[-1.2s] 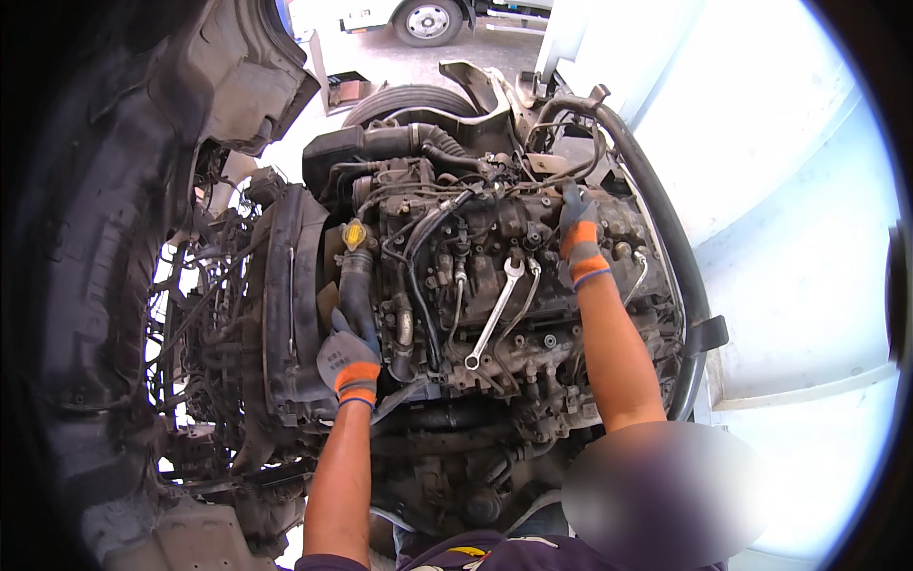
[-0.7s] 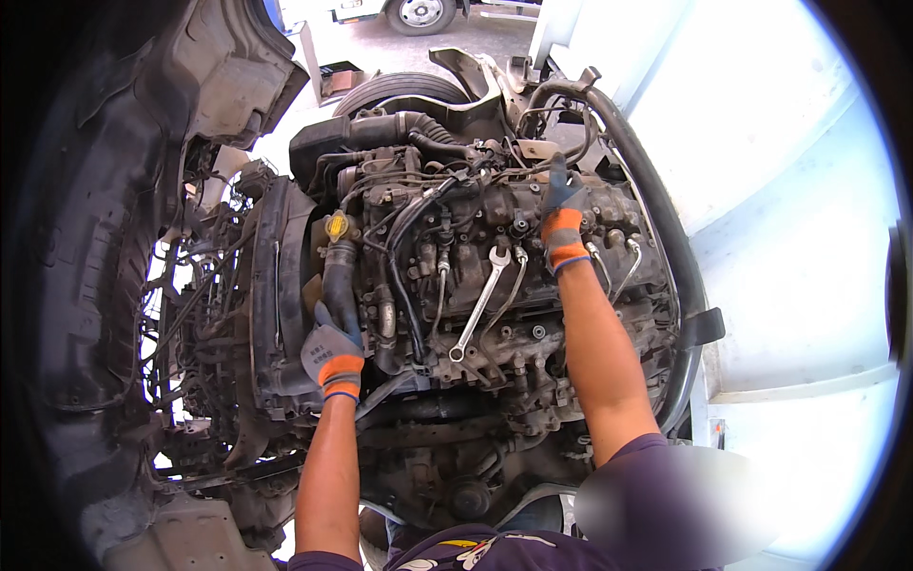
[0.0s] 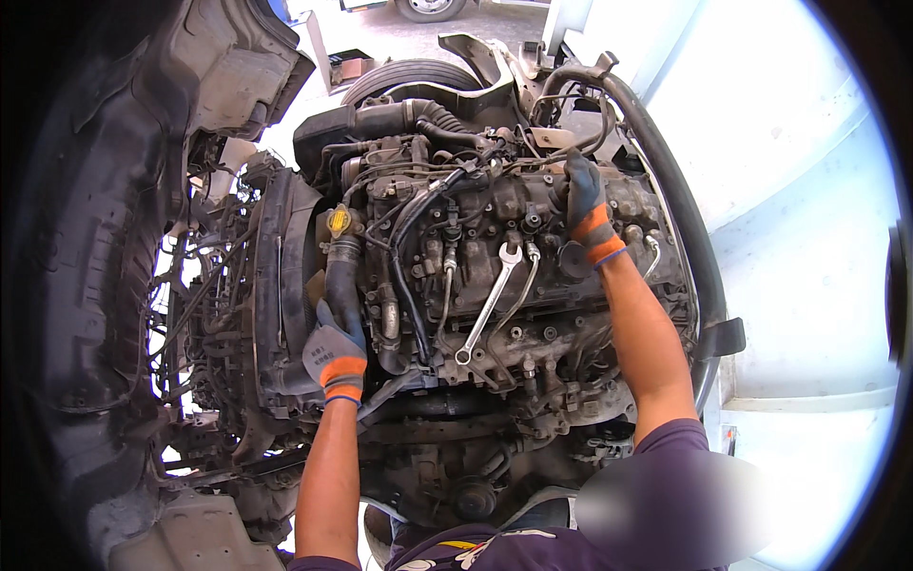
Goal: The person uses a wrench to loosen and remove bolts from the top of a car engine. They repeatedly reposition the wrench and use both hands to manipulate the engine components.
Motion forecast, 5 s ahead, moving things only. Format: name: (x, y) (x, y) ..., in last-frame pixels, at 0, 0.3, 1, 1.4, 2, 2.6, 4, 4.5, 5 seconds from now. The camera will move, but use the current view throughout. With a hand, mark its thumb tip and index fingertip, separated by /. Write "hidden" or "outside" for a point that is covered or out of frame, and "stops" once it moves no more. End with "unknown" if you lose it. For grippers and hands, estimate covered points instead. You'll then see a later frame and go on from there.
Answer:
small thin silver wrench: (568, 151) (585, 177) hidden hidden hidden hidden (563, 241) (562, 235) (574, 237)
left hand: (347, 311)/(321, 304) (350, 309)/(326, 301) (349, 306)/(328, 306) (350, 306)/(330, 308) (346, 304)/(344, 317) (349, 307)/(348, 322) (561, 222)/(551, 209) (559, 214)/(550, 203) (569, 223)/(559, 214)
right hand: (573, 148)/(568, 177) (561, 179)/(551, 181) (572, 219)/(571, 204) (569, 223)/(569, 207) (564, 217)/(573, 214) (568, 218)/(573, 214) (586, 243)/(593, 241) (586, 239)/(590, 241) (602, 231)/(610, 235)

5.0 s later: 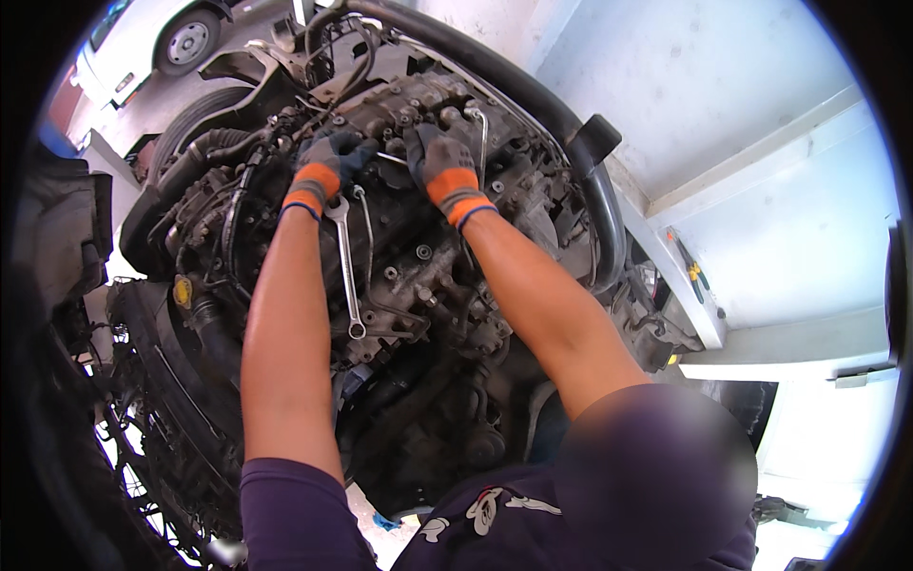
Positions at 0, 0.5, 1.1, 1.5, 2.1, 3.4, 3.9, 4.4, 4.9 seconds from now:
small thin silver wrench: (388, 157) (385, 164) (387, 151) (389, 156) (384, 140) (362, 142) (368, 136) hidden hidden
left hand: (374, 148)/(363, 148) (362, 150)/(345, 149) (367, 145)/(347, 146) (369, 151)/(356, 152) (348, 147)/(348, 139) (351, 162)/(341, 162) (367, 146)/(354, 143) (380, 129)/(361, 129) (368, 119)/(365, 111)
right hand: (406, 132)/(418, 132) (430, 180)/(435, 155) (440, 163)/(440, 141) (434, 166)/(423, 145) (421, 138)/(420, 131) (375, 111)/(383, 107) (381, 111)/(390, 107) (388, 108)/(407, 108) (385, 112)/(394, 112)

